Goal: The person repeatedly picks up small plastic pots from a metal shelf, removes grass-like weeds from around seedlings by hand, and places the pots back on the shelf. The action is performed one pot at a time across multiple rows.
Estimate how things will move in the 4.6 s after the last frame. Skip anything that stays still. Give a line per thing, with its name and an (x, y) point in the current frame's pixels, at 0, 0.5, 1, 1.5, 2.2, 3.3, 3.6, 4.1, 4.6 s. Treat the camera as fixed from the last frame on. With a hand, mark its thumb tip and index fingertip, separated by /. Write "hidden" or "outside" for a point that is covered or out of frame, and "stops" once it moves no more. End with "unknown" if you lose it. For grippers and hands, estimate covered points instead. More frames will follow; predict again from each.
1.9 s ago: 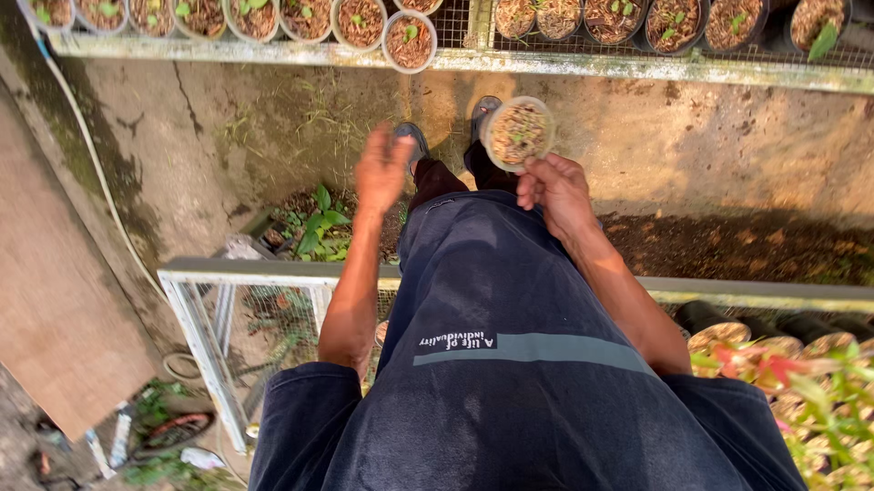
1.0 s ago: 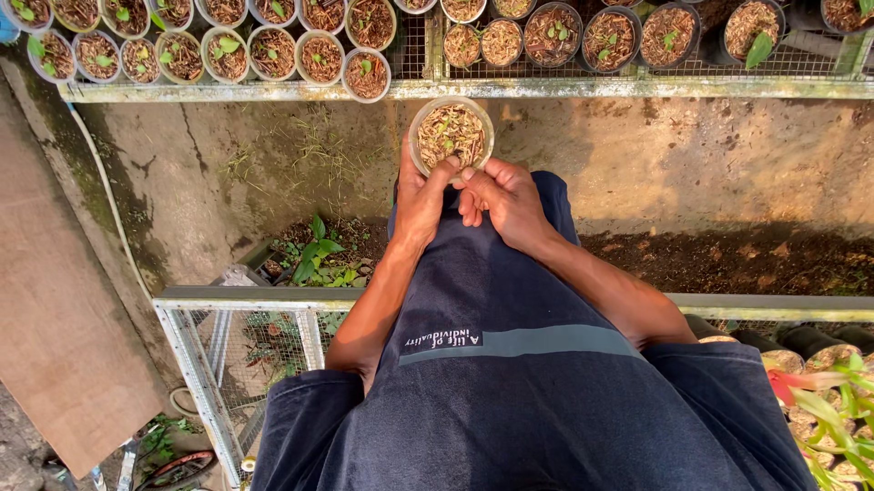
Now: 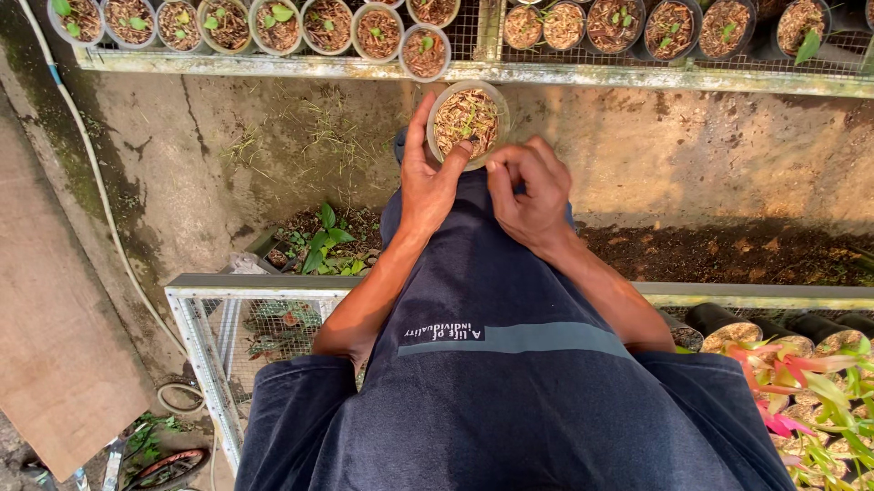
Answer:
translucent plastic pot with seedling: (467, 124) (473, 131) (477, 137) (473, 133) (491, 133) (507, 119) (515, 129) (512, 124) (479, 127)
left hand: (466, 145)/(433, 94) (471, 153)/(438, 92) (469, 155)/(444, 94) (472, 154)/(449, 94) (488, 154)/(472, 98) (505, 140)/(479, 87) (513, 148)/(488, 85) (509, 143)/(481, 91) (478, 145)/(447, 102)
right hand: (494, 158)/(496, 159) (495, 144)/(499, 133) (495, 155)/(499, 155) (527, 162)/(522, 163) (532, 158)/(533, 156) (565, 131)/(561, 119) (542, 110)/(543, 99) (544, 92)/(548, 88) (528, 124)/(526, 113)

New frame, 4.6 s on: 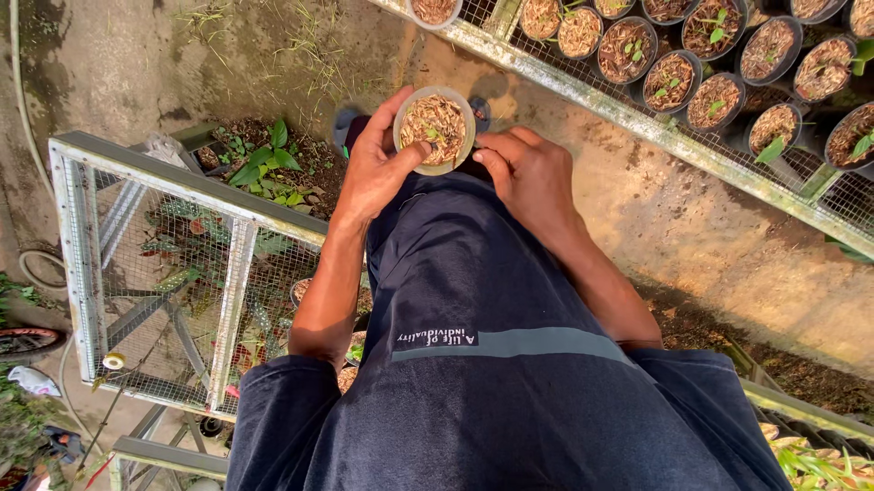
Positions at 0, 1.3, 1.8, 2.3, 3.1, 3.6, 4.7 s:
translucent plastic pot with seedling: (434, 130) (355, 80) (426, 124) (486, 159) (511, 157) (499, 133) (472, 127)
left hand: (427, 148)/(412, 89) (339, 90)/(352, 33) (408, 131)/(427, 77) (475, 165)/(494, 112) (499, 167)/(512, 116) (487, 141)/(503, 97) (456, 133)/(480, 85)
right hand: (477, 151)/(480, 140) (385, 89)/(382, 84) (460, 164)/(467, 155) (510, 162)/(516, 155) (547, 170)/(551, 169) (550, 191)/(549, 191) (545, 150)/(541, 151)

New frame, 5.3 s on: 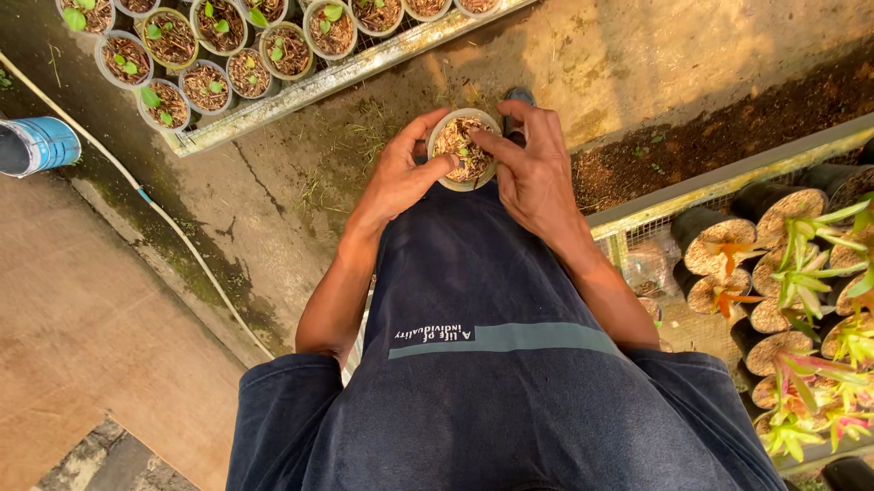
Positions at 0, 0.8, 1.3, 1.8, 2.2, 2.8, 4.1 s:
translucent plastic pot with seedling: (464, 149) (626, 110) (559, 109) (487, 130) (413, 145) (383, 125) (492, 19)
left hand: (455, 162)/(449, 114) (517, 149)/(500, 96) (489, 142)/(458, 102) (462, 148)/(435, 97) (440, 148)/(416, 100) (403, 110)/(399, 99) (454, 82)/(437, 70)
right hand: (504, 156)/(476, 131) (533, 105)/(542, 104) (549, 139)/(557, 134) (455, 117)/(460, 106) (447, 99)/(450, 99) (441, 176)/(444, 163) (507, 150)/(515, 144)

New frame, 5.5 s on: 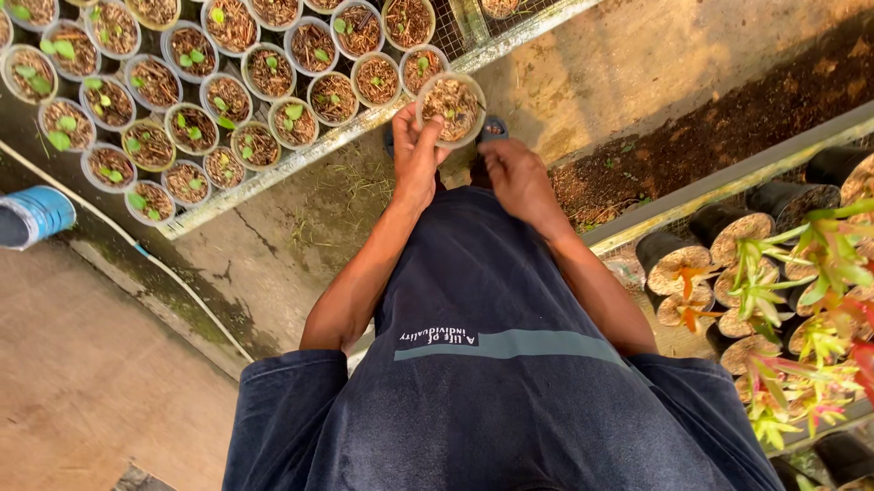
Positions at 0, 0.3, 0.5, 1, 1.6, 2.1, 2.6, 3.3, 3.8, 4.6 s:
translucent plastic pot with seedling: (451, 109) (477, 80) (509, 26) outside outside stops
small dark pot with wood chips and seedling: (500, 5) (500, 5) (500, 5) (500, 5) (500, 5) (500, 5) (468, 3) (537, 154) (526, 184) (588, 152)
left hand: (437, 119)/(425, 108) (470, 116)/(458, 103) (454, 133)/(450, 137) (354, 206)/(350, 211) (413, 166)/(416, 170) (435, 173)/(439, 175) (454, 175)/(454, 176) (519, 150)/(488, 122) (524, 164)/(484, 142) (556, 137)/(531, 113)
right hand: (488, 158)/(482, 142) (504, 122)/(495, 122) (532, 77)/(521, 79) (524, 20)/(517, 20) (527, 24)/(515, 31) (485, 21)/(479, 31) (481, 58)/(478, 69) (535, 150)/(534, 161) (540, 174)/(536, 169) (604, 143)/(592, 131)

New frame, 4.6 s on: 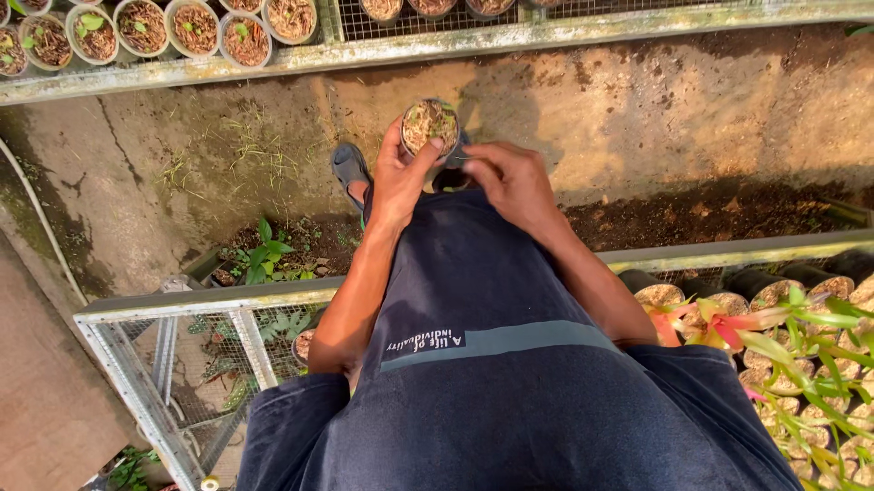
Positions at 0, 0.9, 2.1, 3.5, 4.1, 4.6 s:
small dark pot with wood chips and seedling: (429, 130) (424, 138) (407, 153) (403, 156) (424, 153) (421, 159)
long green grass weed: hidden hidden (460, 147) (474, 135) (495, 142) (465, 152)
left hand: (436, 139)/(422, 108) (467, 154)/(442, 121) (445, 166)/(413, 136) (449, 167)/(426, 139) (461, 178)/(440, 140) (454, 181)/(445, 145)
right hand: (473, 158)/(466, 142) (479, 135)/(479, 134) (464, 157)/(460, 151) (464, 137)/(464, 139) (477, 142)/(472, 135) (463, 158)/(446, 147)

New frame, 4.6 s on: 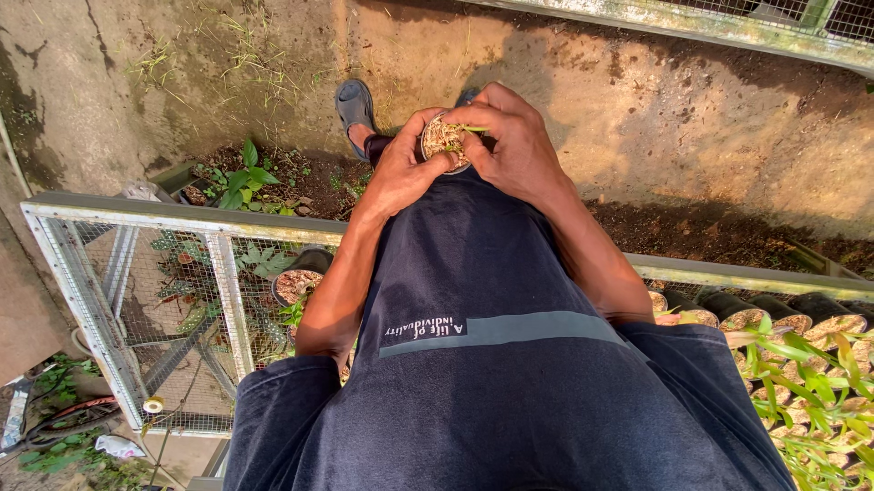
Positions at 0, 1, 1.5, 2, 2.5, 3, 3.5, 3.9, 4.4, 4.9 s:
small dark pot with wood chips and seedling: (445, 142) (456, 146) (454, 155) (443, 134) (449, 120) (442, 135) (425, 111) (436, 108) (432, 111) (428, 113)
long green grass weed: (471, 128) (482, 127) (474, 138) (511, 133) hidden hidden hidden hidden hidden hidden
left hand: (452, 156)/(451, 115) (458, 150)/(455, 119) (451, 128)/(456, 124) (426, 115)/(430, 101) (431, 112)/(438, 86) (427, 122)/(440, 101) (407, 110)/(411, 84) (425, 119)/(422, 83) (420, 122)/(415, 84) (409, 100)/(425, 85)
right hand: (468, 134)/(453, 118) (469, 130)/(469, 126) (458, 141)/(460, 134) (486, 140)/(483, 140) (487, 98)/(469, 90) (480, 103)/(476, 102) (465, 106)/(460, 99) (438, 118)/(441, 109) (453, 126)/(450, 125) (469, 111)/(440, 95)

